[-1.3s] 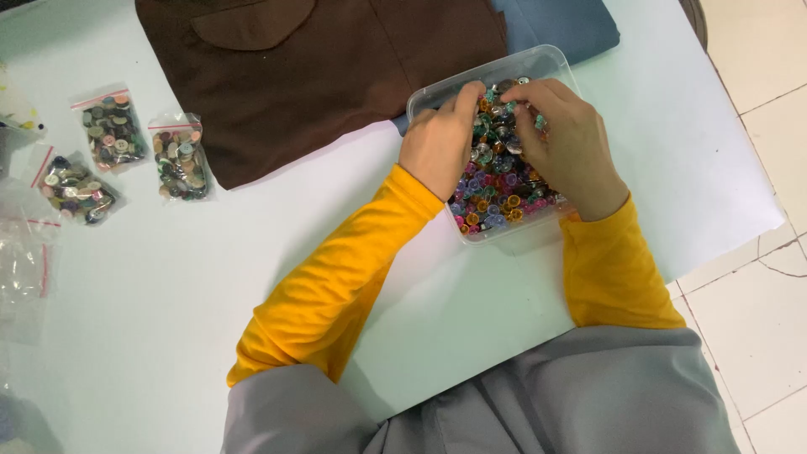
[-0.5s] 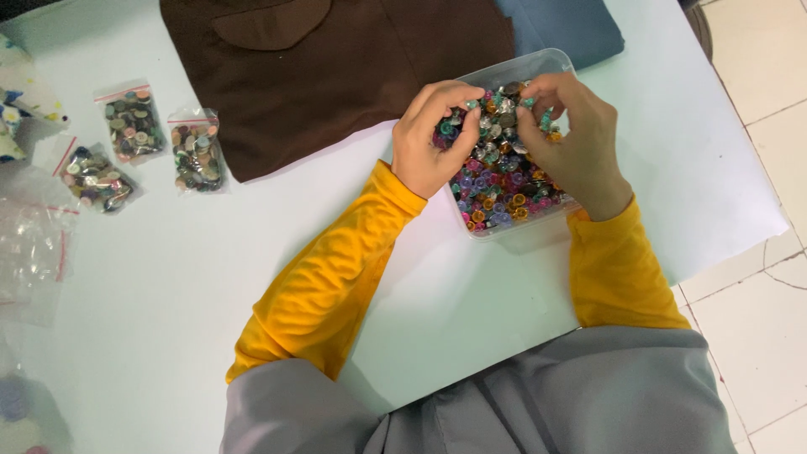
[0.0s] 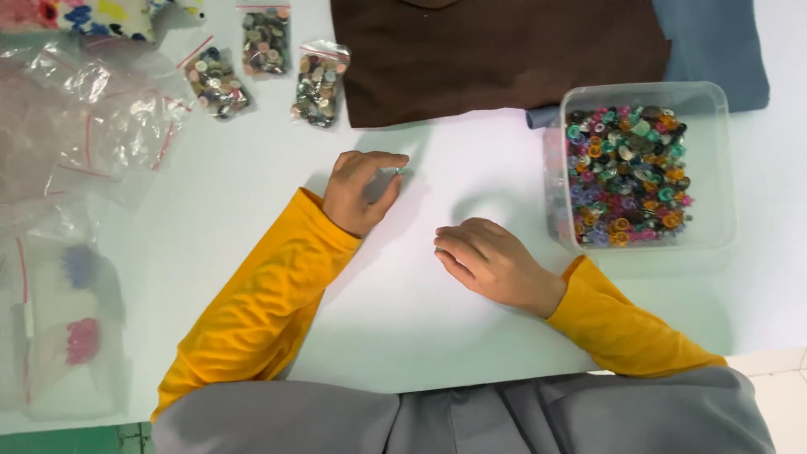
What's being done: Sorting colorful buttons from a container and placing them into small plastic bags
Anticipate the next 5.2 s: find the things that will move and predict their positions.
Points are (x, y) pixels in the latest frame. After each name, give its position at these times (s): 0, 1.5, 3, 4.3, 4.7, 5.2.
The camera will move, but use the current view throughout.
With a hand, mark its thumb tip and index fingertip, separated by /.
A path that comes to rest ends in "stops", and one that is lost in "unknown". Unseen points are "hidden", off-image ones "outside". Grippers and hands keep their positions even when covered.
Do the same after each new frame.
teal translucent button: (398, 170) (379, 168) stops
teal translucent button: hidden hidden hidden (675, 119) (404, 170) (297, 175)
teal translucent button: hidden hidden hidden (682, 129) (458, 238) (344, 177)
left hand: (398, 173)/(405, 163) (384, 185)/(381, 158) (624, 105)/(625, 98) (631, 128)/(652, 111) (402, 172)/(408, 157) (306, 179)/(304, 167)
right hand: (441, 247)/(433, 240) (415, 178)/(416, 161) (679, 127)/(672, 111) (673, 133)/(683, 122) (453, 235)/(449, 234) (349, 178)/(343, 173)

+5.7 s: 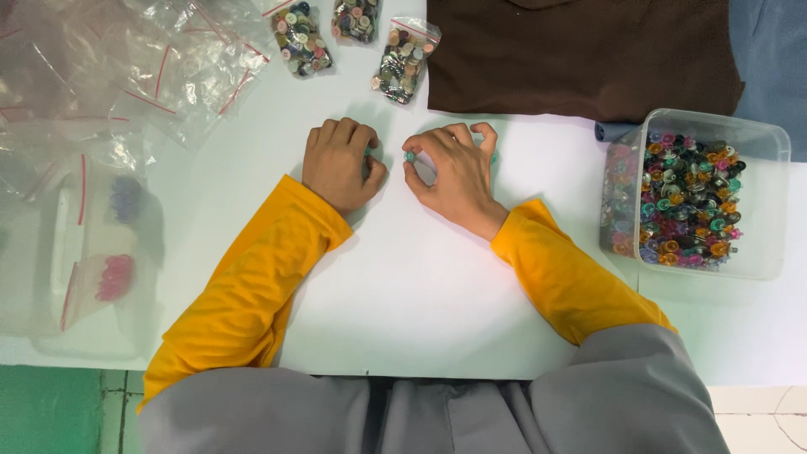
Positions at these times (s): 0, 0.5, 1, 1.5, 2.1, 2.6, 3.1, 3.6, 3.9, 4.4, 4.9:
left hand: (373, 159)/(372, 147) (373, 158)/(371, 146) (402, 166)/(392, 148) (365, 160)/(368, 150) (388, 164)/(383, 148) (404, 165)/(395, 153) (513, 213)/(520, 190) (648, 201)/(684, 166) (653, 180)/(677, 150) (676, 158)/(708, 147) (660, 164)/(689, 154)
right hand: (408, 163)/(407, 150) (429, 165)/(427, 146) (485, 164)/(483, 149) (486, 158)/(489, 147) (450, 164)/(453, 152) (454, 165)/(457, 151) (550, 206)/(561, 178) (714, 224)/(727, 168) (684, 200)/(708, 160) (754, 170)/(748, 150) (727, 175)/(739, 150)

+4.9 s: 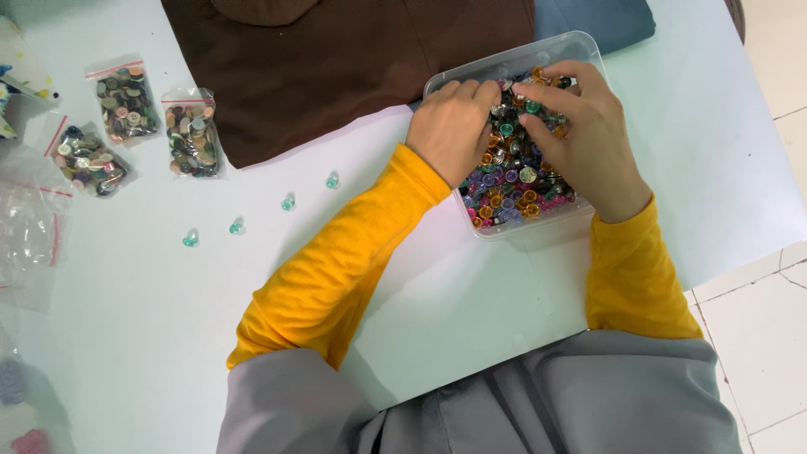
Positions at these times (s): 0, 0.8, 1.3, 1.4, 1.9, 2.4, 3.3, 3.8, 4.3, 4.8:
teal translucent button: hidden hidden (290, 253) (285, 249) (293, 218) (297, 213) (294, 217) stops
teal translucent button: (532, 107) (558, 90) (333, 253) (329, 234) (330, 202) (338, 196) (342, 187) stops
left hand: (476, 122)/(491, 104) (480, 160)/(470, 156) (291, 263)/(286, 241) (291, 257)/(278, 237) (289, 229)/(286, 215) (298, 224)/(283, 195) (313, 247)/(295, 205) (487, 123)/(488, 101) (471, 117)/(484, 105) (479, 126)/(502, 114)
right hand: (526, 114)/(518, 88) (564, 99)/(549, 85) (333, 255)/(325, 253) (324, 239)/(319, 233) (325, 211)/(310, 193) (315, 203)/(310, 183) (335, 238)/(324, 210) (528, 194)/(518, 162) (524, 142)/(513, 121) (514, 141)/(504, 111)

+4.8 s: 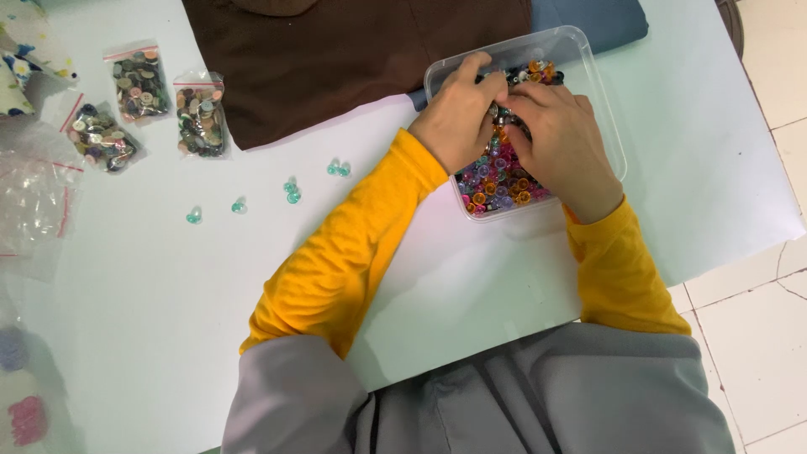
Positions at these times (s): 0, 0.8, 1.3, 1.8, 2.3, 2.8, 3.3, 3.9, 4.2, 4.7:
teal translucent button: hidden (477, 112) (326, 172) (159, 259) (156, 246) (167, 240) (163, 241) (194, 227) stops
teal translucent button: hidden (522, 112) (390, 178) (274, 208) (193, 228) (195, 217) (197, 228) (243, 201) stops
left hand: (478, 114)/(500, 101) (476, 120)/(462, 115) (350, 170)/(338, 155) (202, 244)/(195, 240) (203, 237)/(180, 214) (207, 223)/(196, 209) (206, 230)/(189, 211) (166, 237)/(138, 216) (199, 227)/(177, 204) (479, 170)/(498, 116)
right hand: (511, 128)/(502, 99) (525, 120)/(523, 105) (403, 174)/(389, 169) (250, 225)/(245, 222) (226, 223)/(211, 208) (224, 209)/(221, 198) (222, 217)/(210, 201) (225, 203)/(217, 192) (359, 160)/(361, 151) (519, 167)/(514, 89)

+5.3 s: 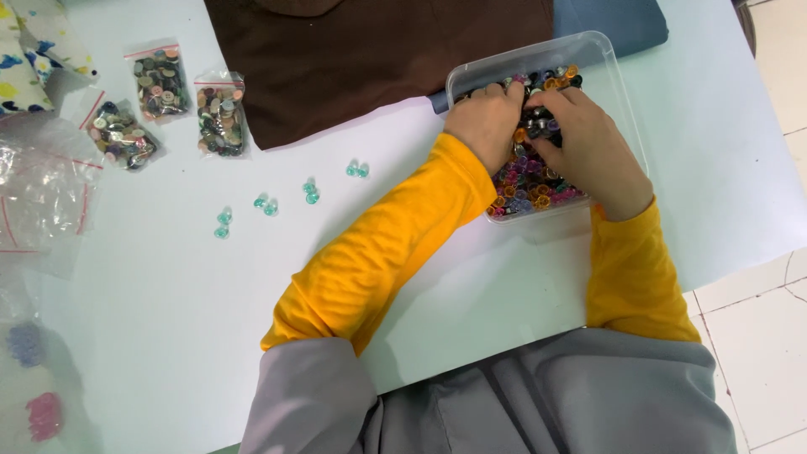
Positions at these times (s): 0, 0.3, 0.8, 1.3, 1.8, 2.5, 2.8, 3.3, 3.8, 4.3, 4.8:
teal translucent button: hidden hidden hidden hidden hidden (465, 151) (256, 221) hidden hidden hidden hidden
teal translucent button: hidden hidden hidden hidden hidden (502, 117) (341, 197) (205, 220) (201, 221) (218, 213) (236, 205)
left hand: (500, 131)/(514, 94) (485, 121)/(506, 106) (488, 107)/(519, 59) (515, 116)/(504, 97) (506, 103)/(509, 62) (454, 156)/(461, 136) (252, 221)/(244, 212) (174, 237)/(170, 233) (179, 243)/(159, 230) (88, 249)/(67, 251) (92, 252)/(87, 250)
right hand: (534, 139)/(531, 107) (542, 121)/(538, 98) (564, 99)/(553, 69) (539, 111)/(530, 93) (528, 127)/(518, 128) (489, 130)/(484, 113) (316, 213)/(306, 211) (180, 234)/(173, 232) (175, 239)/(149, 227) (106, 263)/(77, 240) (97, 239)/(101, 232)

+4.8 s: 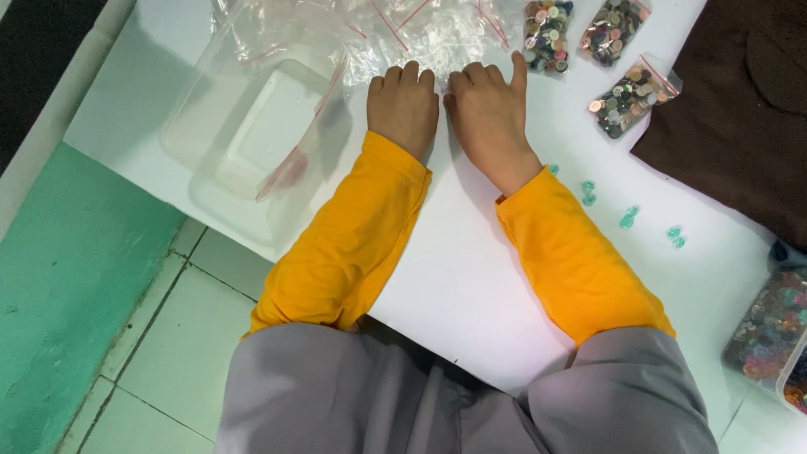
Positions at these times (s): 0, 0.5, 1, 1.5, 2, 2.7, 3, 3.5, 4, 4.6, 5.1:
small clear zip bag with red strip: (444, 66) (494, 79) (490, 91) (491, 80) (551, 97) (621, 99) (609, 102) (602, 103) (609, 102) (603, 107) (554, 164)
left hand: (425, 92)/(424, 88) (479, 82)/(479, 86) (464, 85)/(468, 91) (470, 90)/(469, 91) (514, 128)/(519, 135) (563, 126)/(567, 128) (563, 133)/(562, 132) (549, 123)/(557, 113) (545, 121)/(550, 108) (546, 117)/(543, 115) (545, 135)/(574, 131)
right hand: (451, 92)/(458, 90) (509, 78)/(504, 85) (500, 107)/(509, 68) (507, 71)/(501, 43) (569, 90)/(564, 83) (662, 96)/(646, 88) (670, 96)/(659, 85) (655, 97)/(648, 96) (675, 85)/(675, 84) (665, 92)/(664, 94) (605, 132)/(600, 131)

